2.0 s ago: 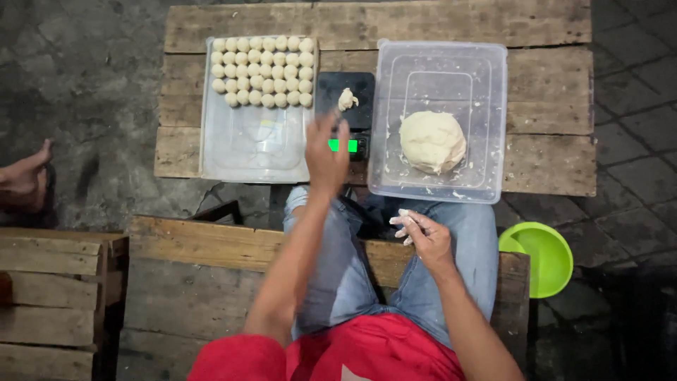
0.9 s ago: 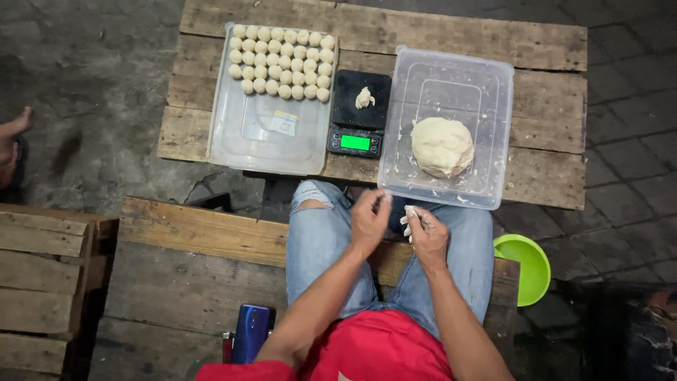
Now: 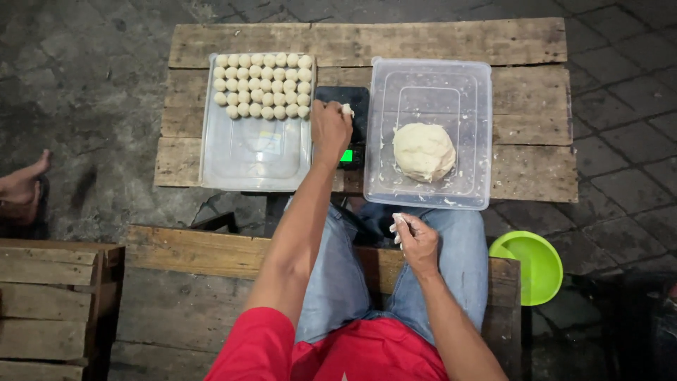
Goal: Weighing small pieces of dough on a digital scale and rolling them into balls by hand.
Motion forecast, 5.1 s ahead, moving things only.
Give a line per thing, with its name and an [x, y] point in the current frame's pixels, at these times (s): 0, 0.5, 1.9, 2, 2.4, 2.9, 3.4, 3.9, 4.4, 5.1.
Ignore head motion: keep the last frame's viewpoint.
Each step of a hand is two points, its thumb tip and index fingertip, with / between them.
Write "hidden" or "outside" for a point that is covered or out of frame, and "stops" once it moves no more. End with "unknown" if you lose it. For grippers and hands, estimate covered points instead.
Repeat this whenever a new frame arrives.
small dough piece: [347, 110] [372, 184] [381, 260] [374, 268] [358, 264] hidden hidden hidden hidden hidden
left hand: [346, 112]/[340, 110] [371, 191]/[363, 171] [365, 266]/[365, 255] [351, 258]/[352, 246] [359, 234]/[373, 230] [366, 247]/[375, 224] [337, 254]/[394, 234] [312, 234]/[349, 201] [334, 254]/[359, 267] [352, 232]/[368, 218]
right hand: [397, 220]/[394, 216] [395, 224]/[399, 206] [386, 273]/[382, 260] [381, 280]/[378, 266] [359, 286]/[359, 263] [386, 292]/[358, 250] [363, 277]/[361, 229] [318, 333]/[311, 277] [326, 274]/[326, 228] [326, 279]/[316, 235]

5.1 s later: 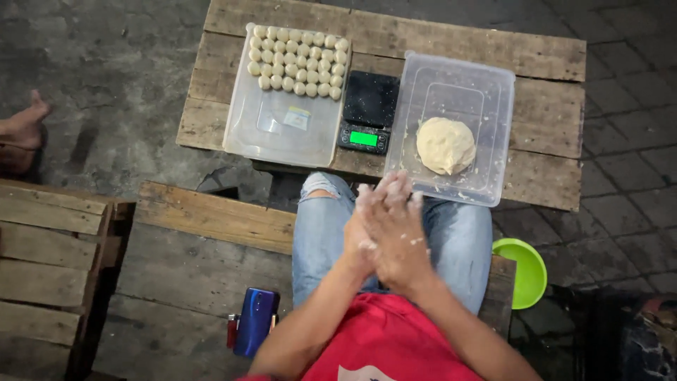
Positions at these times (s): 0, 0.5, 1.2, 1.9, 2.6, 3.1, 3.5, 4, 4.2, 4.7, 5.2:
small dough piece: hidden [383, 216] [259, 114] [255, 82] stops
small dough piece: hidden hidden hidden hidden hidden hidden hidden hidden [461, 166] [534, 162] [444, 183]
left hand: [381, 206]/[398, 195] [377, 196]/[393, 198] [276, 114]/[260, 105] [263, 86]/[257, 80] [251, 87]/[248, 79] [253, 113]/[246, 114] [399, 187]/[403, 178] [420, 204]/[431, 182] [426, 197]/[431, 185] [427, 194]/[429, 181] [443, 192]/[443, 177]
right hand: [360, 243]/[356, 201] [419, 205]/[425, 174] [479, 199]/[498, 188] [480, 197]/[495, 187] [482, 195]/[493, 185] [479, 188]/[488, 184] [464, 181]/[481, 170] [450, 163]/[463, 155] [458, 164]/[471, 157] [530, 160]/[552, 156] [473, 199]/[445, 185]

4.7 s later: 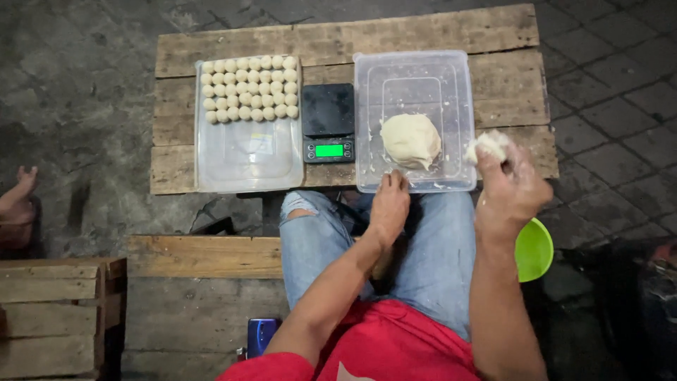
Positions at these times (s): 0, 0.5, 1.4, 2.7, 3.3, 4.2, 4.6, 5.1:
small dough piece: [488, 147] [407, 184] [342, 138] [327, 107] stops
left hand: [403, 192]/[402, 179] [403, 196]/[400, 181] [339, 141]/[334, 134] [371, 214]/[376, 213] [375, 219]/[381, 215] [398, 183]/[420, 164] [406, 178]/[401, 154] [366, 159]/[362, 160]
right hand: [482, 146]/[502, 138] [437, 194]/[411, 184] [421, 205]/[443, 179] [386, 219]/[385, 216] [415, 168]/[429, 168] [429, 166]/[433, 174] [449, 180]/[431, 181] [411, 198]/[417, 184]

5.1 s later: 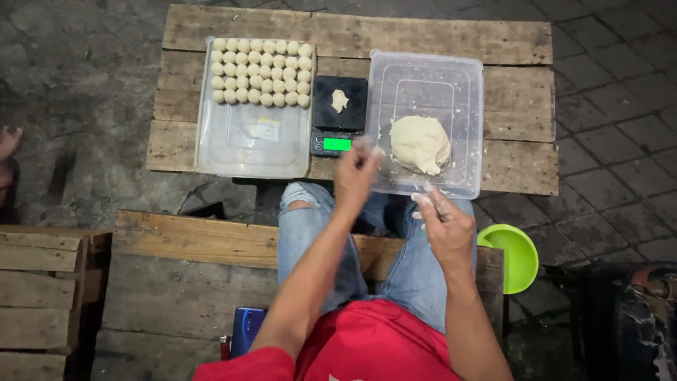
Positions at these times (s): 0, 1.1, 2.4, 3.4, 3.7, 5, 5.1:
left hand: [377, 156]/[373, 158] [371, 204]/[372, 200] [382, 209]/[378, 208] [381, 209]/[380, 207] [383, 204]/[382, 200] [335, 110]/[324, 88] [342, 145]/[335, 129]
right hand: [421, 200]/[428, 187] [394, 214]/[391, 208] [392, 213]/[393, 211] [435, 172]/[442, 171] [437, 174]/[438, 169] [396, 221]/[389, 218] [395, 219]/[389, 215]

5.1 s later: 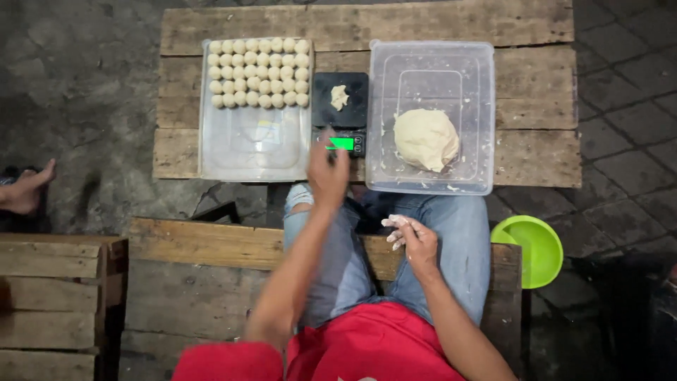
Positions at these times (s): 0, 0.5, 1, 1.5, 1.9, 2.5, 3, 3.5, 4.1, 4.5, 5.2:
small dough piece: [338, 97] [338, 97] [338, 97] [338, 97] [340, 95] [369, 192] [385, 242] [364, 254] hidden hidden hidden
left hand: [338, 148]/[331, 132] [380, 219]/[381, 204] [362, 192]/[361, 188] [333, 100]/[323, 82] [340, 98]/[334, 90] [369, 196]/[366, 190] [374, 261]/[379, 244] [362, 228]/[374, 224] [368, 265]/[365, 223] [361, 255]/[386, 252] [373, 266]/[393, 229]
right hand: [399, 221]/[393, 216] [406, 214]/[399, 209] [411, 211]/[400, 208] [411, 214]/[402, 210] [413, 212]/[401, 211] [391, 221]/[391, 206] [390, 248]/[388, 238] [366, 262]/[366, 246] [348, 292]/[345, 236] [342, 286]/[334, 234] [355, 278]/[348, 227]

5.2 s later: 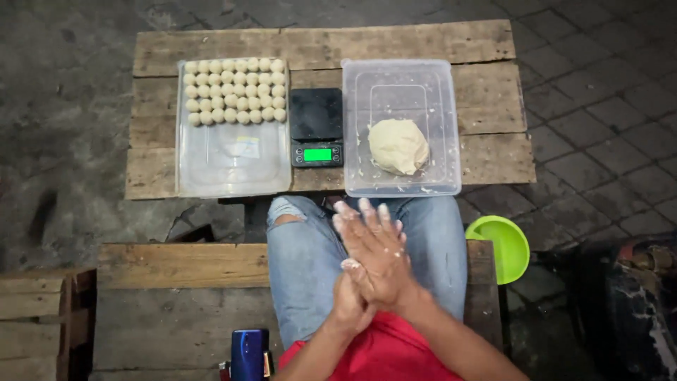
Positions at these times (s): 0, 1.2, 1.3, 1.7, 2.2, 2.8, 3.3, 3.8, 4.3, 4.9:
small dough piece: hidden [358, 231] [356, 227] [322, 221] [178, 125] [183, 113] [193, 104] stops
left hand: [363, 256]/[378, 221] [351, 210]/[369, 203] [347, 207]/[361, 206] [330, 218]/[327, 208] [177, 133]/[172, 114] [167, 130]/[172, 94] [176, 124]/[168, 104] [180, 128]/[172, 102] [200, 115]/[194, 95] [187, 115]/[169, 84]
right hand: [348, 264]/[338, 218] [372, 219]/[371, 179] [397, 202]/[394, 173] [438, 201]/[435, 184] [442, 204]/[445, 191] [443, 199]/[443, 187] stops

